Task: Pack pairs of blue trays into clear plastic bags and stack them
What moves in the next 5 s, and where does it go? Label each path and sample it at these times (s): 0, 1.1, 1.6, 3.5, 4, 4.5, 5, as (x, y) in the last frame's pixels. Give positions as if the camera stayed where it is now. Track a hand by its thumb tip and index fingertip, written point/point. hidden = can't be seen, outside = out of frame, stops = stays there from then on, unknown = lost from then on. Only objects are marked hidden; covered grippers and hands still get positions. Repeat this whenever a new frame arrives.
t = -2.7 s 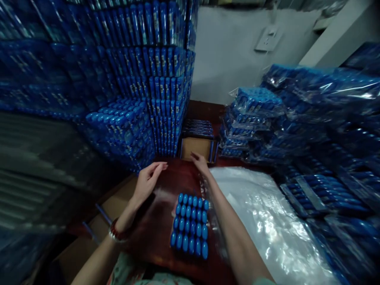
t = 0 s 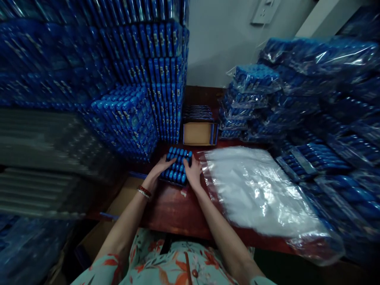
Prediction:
block of blue tubes: (177, 165) (185, 181) (185, 191) (195, 190) stops
blue-edged cardboard tray: (176, 171) (185, 185) (185, 196) (196, 195) stops
clear plastic bag: (208, 178) (215, 199) (215, 198) (189, 162) (189, 158) stops
left hand: (177, 158)/(173, 155) (182, 162)/(180, 161) (181, 172)/(179, 168) (173, 159)/(176, 158) (187, 171)/(190, 174) (180, 168)/(181, 167) (176, 152)/(171, 162)
right hand: (185, 161)/(191, 156) (217, 215)/(216, 198) (214, 193)/(212, 186) (205, 171)/(200, 172) (197, 165)/(200, 168) (201, 170)/(200, 167) (211, 159)/(208, 160)

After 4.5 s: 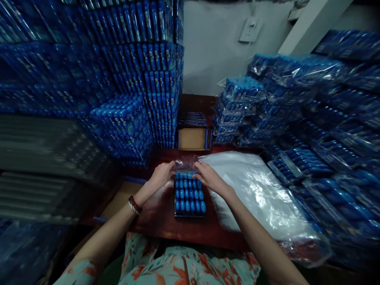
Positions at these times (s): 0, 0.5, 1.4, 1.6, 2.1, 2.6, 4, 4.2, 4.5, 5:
block of blue tubes: (189, 194) (189, 194) (189, 194) (189, 194) (185, 207) (179, 225) (180, 224) (183, 214) (187, 184) (182, 182)
blue-edged cardboard tray: (189, 199) (189, 199) (189, 199) (189, 199) (185, 212) (179, 230) (181, 229) (182, 220) (187, 191) (181, 191)
clear plastic bag: (185, 163) (184, 162) (182, 163) (185, 158) (182, 166) (181, 176) (181, 210) (183, 209) (187, 186) (184, 170)
left hand: (174, 172)/(175, 171) (170, 156)/(165, 166) (163, 164)/(164, 164) (164, 157)/(169, 158) (171, 182)/(172, 181) (166, 190)/(165, 192) (153, 266)/(162, 273) unknown
right hand: (194, 173)/(193, 171) (203, 163)/(201, 164) (203, 164)/(200, 162) (205, 157)/(202, 155) (197, 179)/(193, 183) (197, 189)/(196, 194) (202, 268)/(202, 274) (201, 243)/(201, 252) (205, 194)/(205, 200) (214, 142)/(213, 146)

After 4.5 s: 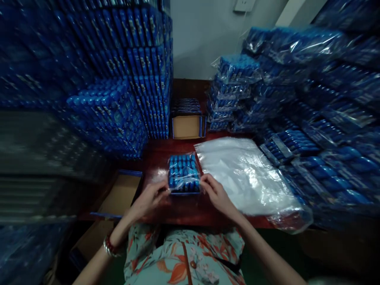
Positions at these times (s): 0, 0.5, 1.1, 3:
block of blue tubes: (183, 173) (177, 172) (173, 174) (165, 173)
blue-edged cardboard tray: (184, 180) (177, 181) (172, 181) (164, 180)
clear plastic bag: (183, 174) (180, 159) (177, 160) (171, 161)
left hand: (170, 191)/(169, 196) (162, 135)/(163, 138) (157, 125)/(163, 128) (139, 135)/(147, 138)
right hand: (202, 181)/(202, 186) (209, 128)/(209, 131) (196, 125)/(192, 122) outside/(379, 80)

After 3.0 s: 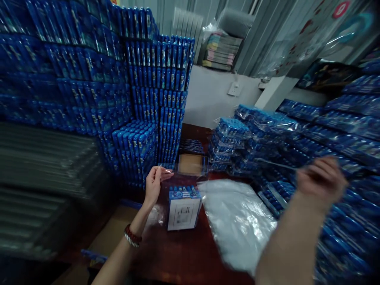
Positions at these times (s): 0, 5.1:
block of blue tubes: (183, 206) (244, 117)
clear plastic bag: (184, 196) (244, 118)
left hand: (161, 167)/(165, 171) (220, 113)/(222, 114)
right hand: (341, 164)/(325, 159) (237, 163)/(234, 161)

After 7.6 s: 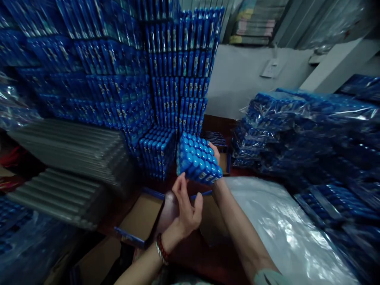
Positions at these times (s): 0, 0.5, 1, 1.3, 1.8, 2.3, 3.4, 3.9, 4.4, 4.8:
blue-edged cardboard tray: (213, 220) (212, 222) (207, 227) (210, 228) (209, 228) (213, 231) (218, 232) stops
block of blue tubes: (198, 158) (213, 216) (209, 221) (212, 222) (211, 222) (216, 226) (223, 228) stops
clear plastic bag: hidden hidden hidden hidden (256, 221) (256, 221) (260, 222) (258, 218) (258, 218) (246, 207)
left hand: (196, 197)/(181, 179) (210, 258)/(222, 245) (205, 211)/(197, 195) (207, 199)/(205, 187) (212, 202)/(213, 197) (218, 204)/(217, 196) (250, 248)/(249, 214) (249, 246)/(249, 203) (242, 198)/(243, 204) (238, 195)/(239, 191)
right hand: (208, 142)/(198, 143) (211, 190)/(207, 188) (214, 199)/(212, 195) (209, 193)/(209, 183) (245, 224)/(247, 215) (261, 240)/(261, 232) (261, 222)/(263, 221) (262, 206)/(261, 213) (255, 204)/(252, 190) (246, 197)/(242, 194)

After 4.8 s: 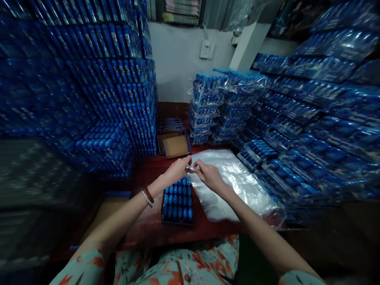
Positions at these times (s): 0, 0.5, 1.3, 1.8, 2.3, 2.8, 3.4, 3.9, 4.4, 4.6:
blue-edged cardboard tray: (178, 204) (178, 204) (177, 223) (175, 226) (176, 228) (175, 223) (175, 219) (176, 223) (167, 196) (161, 181)
block of blue tubes: (178, 199) (178, 199) (177, 217) (174, 220) (175, 223) (174, 217) (174, 213) (175, 217) (163, 187) (157, 173)
clear plastic bag: (199, 176) (181, 146) (168, 176) (167, 176) (170, 177) (170, 177) (172, 190) (176, 212) (171, 188) (168, 169)
left hand: (190, 169)/(191, 165) (160, 139)/(159, 141) (157, 197)/(159, 196) (156, 197)/(157, 197) unknown
right hand: (196, 168)/(194, 166) (203, 150)/(200, 147) (186, 185)/(183, 181) (186, 192)/(181, 186) (188, 194)/(187, 185) (191, 196)/(188, 193) (194, 211)/(192, 214) (198, 257)/(199, 263) (195, 181)/(198, 185) (191, 153)/(194, 157)

